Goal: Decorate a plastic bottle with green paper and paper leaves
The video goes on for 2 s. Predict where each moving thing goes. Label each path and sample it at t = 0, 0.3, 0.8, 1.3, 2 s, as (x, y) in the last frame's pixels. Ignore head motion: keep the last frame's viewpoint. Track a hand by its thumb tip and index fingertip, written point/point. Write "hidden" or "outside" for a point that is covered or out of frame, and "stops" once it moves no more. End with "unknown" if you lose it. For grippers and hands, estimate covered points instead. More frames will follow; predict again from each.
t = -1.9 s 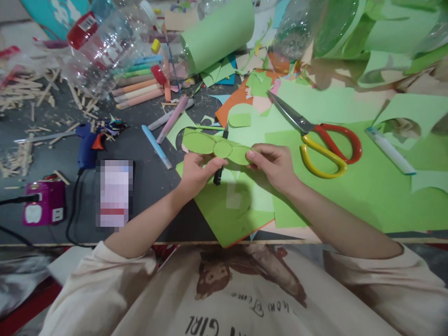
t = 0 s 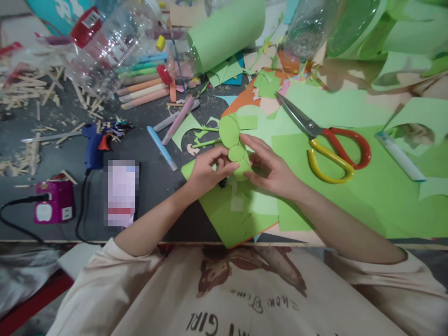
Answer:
green paper leaf cutout: (236, 153) (231, 163) (206, 149) (205, 157) (202, 149)
scissors with red and yellow handles: (316, 133) (316, 133) (316, 133) (317, 136) (314, 142)
left hand: (245, 167)/(227, 168) (244, 168)/(226, 180) (232, 153)/(228, 172) (234, 157)/(233, 174) (242, 163)/(228, 174)
right hand: (241, 173)/(231, 136) (242, 173)/(239, 127) (330, 162)/(333, 139) (318, 156)/(313, 134) (315, 159)/(314, 142)

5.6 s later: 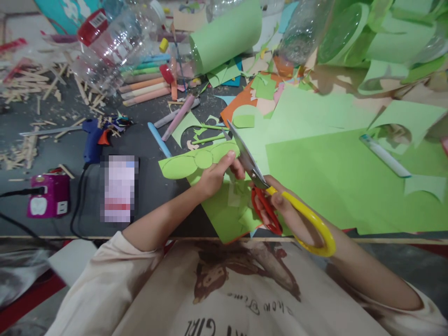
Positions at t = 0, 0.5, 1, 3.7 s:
green paper leaf cutout: (203, 160) (204, 145) (208, 141) (226, 136)
left hand: (235, 147)/(242, 179) (231, 142)/(240, 178) (238, 143)/(241, 172) (242, 145)/(232, 167)

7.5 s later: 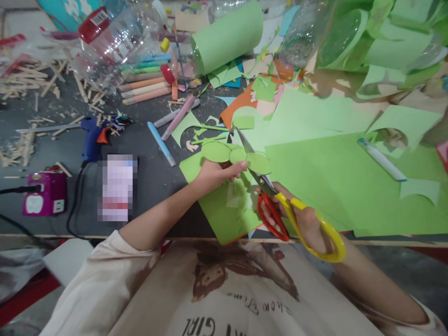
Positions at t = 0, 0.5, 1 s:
left hand: (252, 164)/(238, 176) (247, 153)/(235, 174) (242, 149)/(230, 170)

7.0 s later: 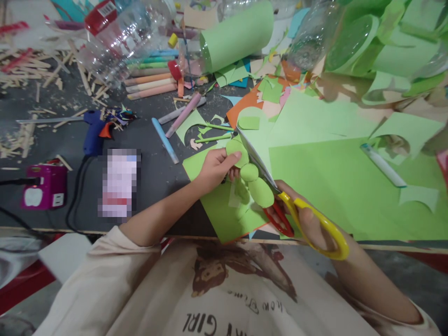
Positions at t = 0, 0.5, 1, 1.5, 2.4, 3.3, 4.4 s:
green paper leaf cutout: (249, 173) (249, 173) (246, 175) (240, 175) (229, 174) (213, 158) (237, 160)
scissors with red and yellow handles: hidden (277, 192) (279, 192) (280, 192) (286, 194) (326, 150) (332, 139)
left hand: (250, 151)/(236, 171) (247, 150)/(235, 172) (242, 149)/(233, 170) (237, 147)/(229, 169) (242, 146)/(237, 166) (214, 126)/(218, 142) (242, 142)/(232, 130)

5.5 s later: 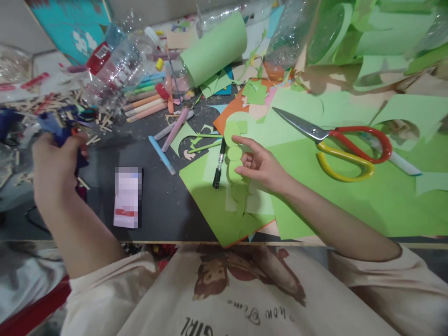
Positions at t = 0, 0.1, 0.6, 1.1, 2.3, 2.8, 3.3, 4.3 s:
green paper leaf cutout: (235, 154) (235, 154) (238, 149) (237, 150) (239, 145) (239, 145) (239, 146) (236, 151)
blue hot glue gun: (65, 112) (60, 107) (190, 140) (192, 141) (190, 142) (196, 144) (193, 142) (190, 141)
right hand: (232, 170)/(228, 139) (231, 170)/(227, 138) (232, 166)/(230, 130) (232, 167)/(230, 129) (235, 164)/(237, 123) (234, 162)/(235, 124) (234, 162)/(235, 124) (230, 168)/(228, 132)

